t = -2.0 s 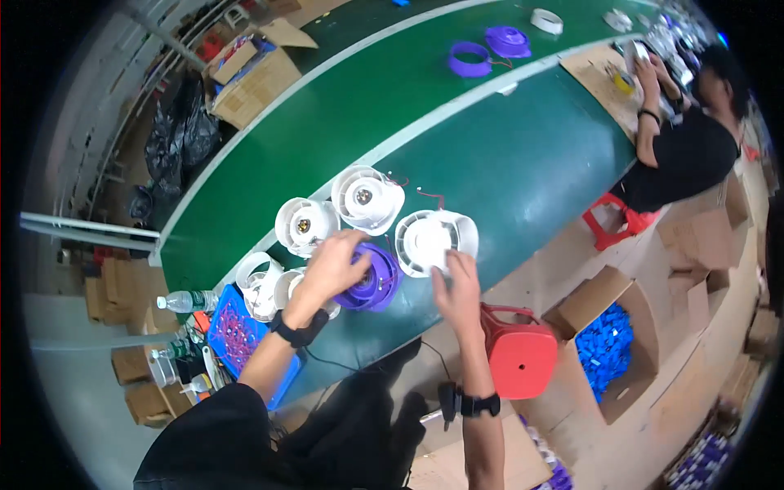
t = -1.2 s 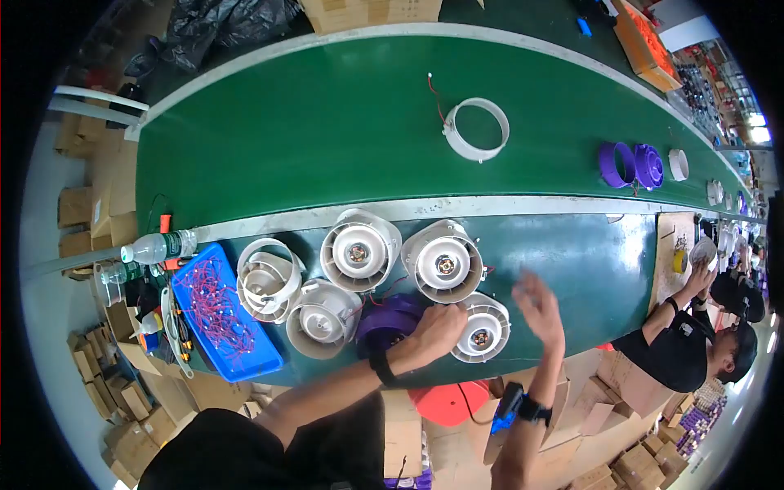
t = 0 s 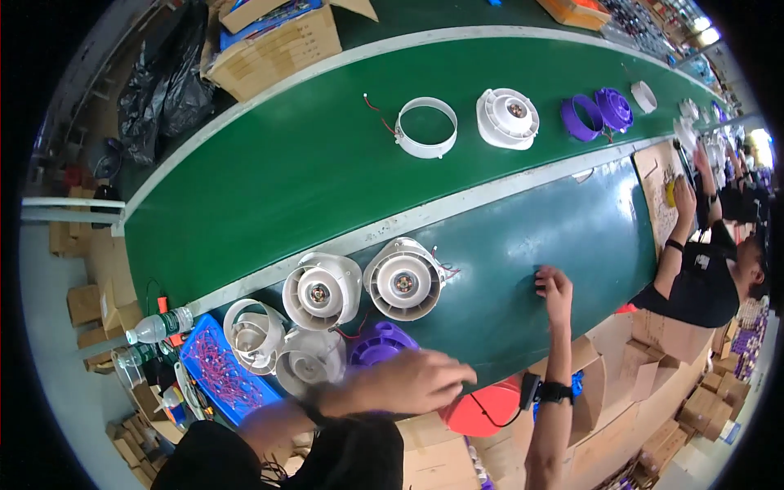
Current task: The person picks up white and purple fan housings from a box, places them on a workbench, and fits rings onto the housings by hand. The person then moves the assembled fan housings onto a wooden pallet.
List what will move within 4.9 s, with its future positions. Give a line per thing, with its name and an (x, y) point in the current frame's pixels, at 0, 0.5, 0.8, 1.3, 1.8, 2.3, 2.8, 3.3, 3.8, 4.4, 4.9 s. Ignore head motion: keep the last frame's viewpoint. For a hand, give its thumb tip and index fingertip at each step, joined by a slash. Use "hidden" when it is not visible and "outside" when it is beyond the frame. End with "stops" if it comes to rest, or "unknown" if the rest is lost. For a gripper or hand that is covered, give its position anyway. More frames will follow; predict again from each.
white fan housing: (507, 119) (512, 116) (486, 111) (538, 126) stops
purple fan housing with ring: hidden hidden hidden hidden hidden outside outside outside outside (393, 470) outside
white fan housing: hidden hidden hidden hidden hidden outside outside outside outside (363, 488) (433, 486)
left hand: (459, 382)/(467, 374) (427, 245)/(431, 232) (416, 249)/(421, 241) (406, 280)/(414, 274) (417, 450)/(427, 454) (379, 426)/(380, 424) (395, 456)/(398, 453) outside outside (382, 473)/(385, 469) outside
right hand: (542, 273)/(535, 265) (494, 149)/(494, 125) (475, 147)/(472, 127) (476, 264)/(471, 251) (400, 418)/(400, 409) (385, 488)/(382, 483) (324, 471)/(321, 469) outside outside (353, 487)/(354, 489) outside/(426, 489)

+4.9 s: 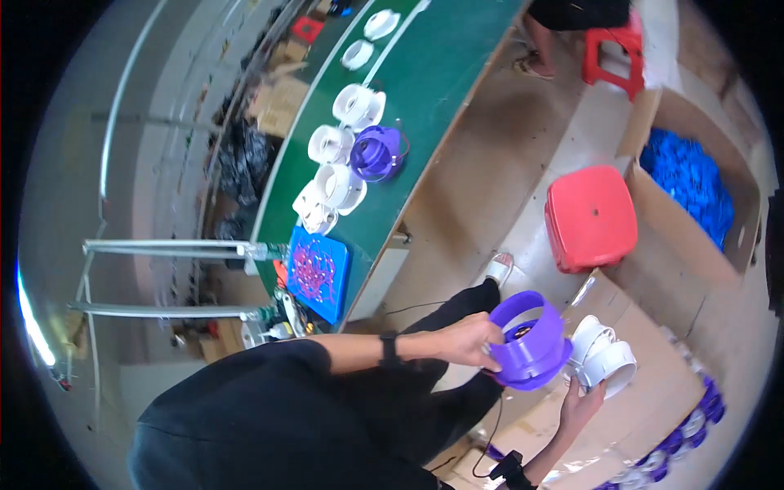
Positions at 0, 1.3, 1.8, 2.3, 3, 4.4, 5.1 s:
purple fan housing with ring: (529, 341) (371, 233) (350, 215) (360, 217) stops
white fan housing: (597, 350) (416, 103) (394, 96) (415, 92) stops
white ring with red wire: (611, 366) (404, 96) (386, 87) hidden hidden hidden hidden
flattened cardboard sheet: (606, 392) (606, 392) (606, 392) (606, 392) (566, 381) outside outside
left hand: (497, 362)/(500, 349) (370, 262)/(367, 254) (348, 245)/(343, 225) (457, 323)/(461, 323) (562, 319)/(558, 307) (540, 463)/(567, 446) outside
right hand: (575, 373)/(592, 364) (409, 122)/(406, 113) (401, 109)/(395, 90) (545, 405)/(545, 403) (495, 450)/(487, 446) outside outside

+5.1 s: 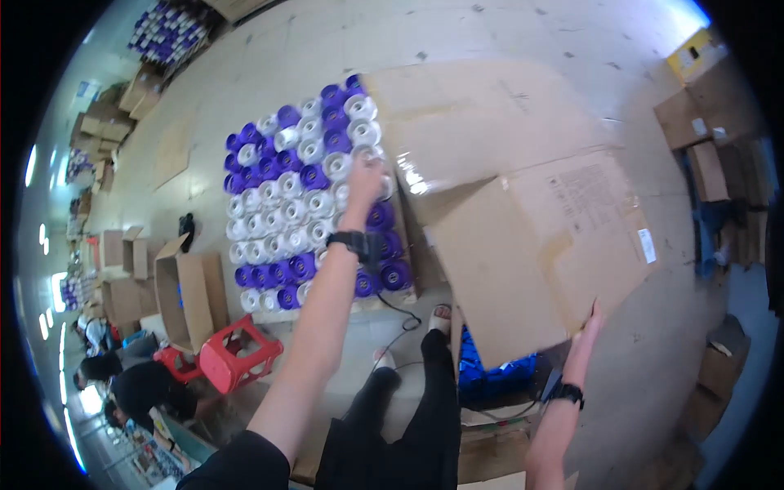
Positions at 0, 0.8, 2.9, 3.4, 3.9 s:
flattened cardboard sheet: (539, 251) (483, 202) hidden hidden hidden
left hand: (382, 169)/(375, 157) (337, 414)/(342, 407) (270, 398)/(275, 396) (259, 369)/(263, 366) (270, 404)/(274, 403)
right hand: (597, 299)/(599, 297) (488, 335)/(484, 331) (201, 440)/(202, 444) (198, 445)/(200, 447) (200, 447)/(202, 450)

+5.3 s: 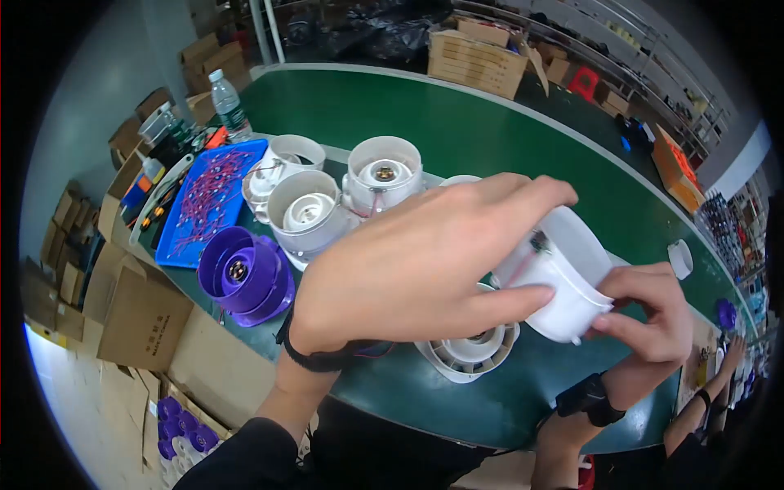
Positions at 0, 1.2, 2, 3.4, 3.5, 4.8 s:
white fan housing: (468, 343) (468, 343) (469, 332) (609, 201) stops
white ring with red wire: (557, 274) (542, 179) (571, 193) stops
left hand: (536, 279)/(556, 203) (519, 213)/(532, 172) (502, 186)/(513, 152) (535, 215)/(544, 173) (568, 225)/(575, 179) (475, 308)/(530, 228)
right hand: (597, 335)/(600, 313) (559, 218)/(561, 198) (516, 313)/(500, 304) (393, 314)/(402, 277) (391, 315)/(402, 278) (529, 327)/(560, 249)

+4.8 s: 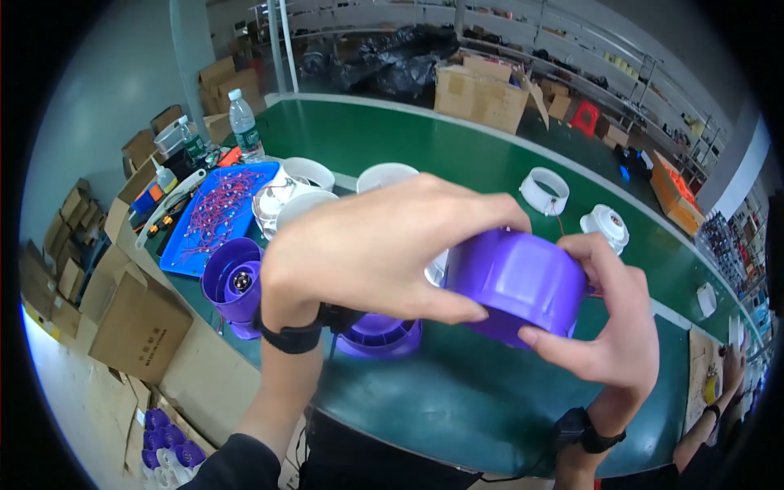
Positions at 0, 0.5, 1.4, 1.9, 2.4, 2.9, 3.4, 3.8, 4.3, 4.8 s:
purple fan housing: (380, 331) (380, 331) (380, 331) (380, 331) (380, 331) (380, 331) (380, 331) (380, 331) (377, 313) (485, 320)
purple ring with red wire: (517, 285) (572, 226) (568, 219) (546, 270) (509, 231) (578, 197) hidden hidden hidden (482, 171)
left hand: (476, 312)/(527, 232) (552, 271)/(567, 125) (505, 277)/(515, 208) (509, 240)/(540, 177) (486, 163)/(482, 149) (464, 126)/(460, 122) (425, 133)/(416, 133) (407, 123)/(401, 120) (479, 143)/(480, 141) (438, 115)/(442, 111)
right hand: (531, 332)/(558, 253) (614, 201)/(560, 201) (650, 213)/(598, 186) (531, 319)/(581, 195) (592, 223)/(587, 176) (609, 207)/(603, 205) (530, 193)/(527, 197) (485, 267)/(477, 243) (409, 369)/(402, 345) (525, 364)/(544, 334)

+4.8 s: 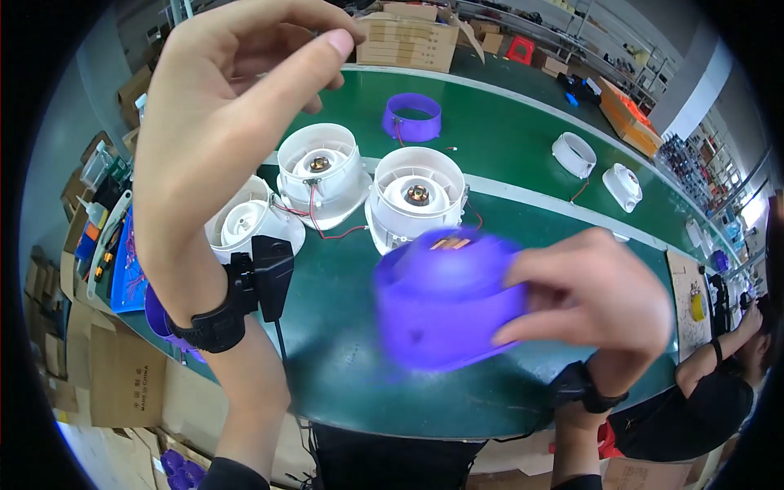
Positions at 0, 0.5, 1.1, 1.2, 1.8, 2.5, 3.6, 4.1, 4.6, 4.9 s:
purple fan housing: (448, 298) (515, 130) (465, 149) (465, 137) stops
white ring with red wire: (419, 187) (419, 187) (419, 187) (419, 187) (425, 239) (473, 196) (472, 125) (512, 128) (516, 108) (511, 101)
left hand: (337, 48)/(345, 46) (326, 80)/(338, 72) (367, 78)/(381, 72) (373, 86)/(384, 78) (443, 126)/(449, 111) (423, 141)/(437, 134) (466, 74)/(437, 23) (523, 193)/(535, 11) outside (404, 33)/(407, 69)
right hand: (505, 331)/(519, 291) (522, 137)/(531, 142) (483, 155)/(483, 133) (482, 147)/(479, 125) (411, 268)/(412, 254) (491, 246)/(483, 233) (497, 211)/(473, 181) (552, 155)/(503, 89) (551, 126)/(511, 87) (539, 122)/(505, 83)

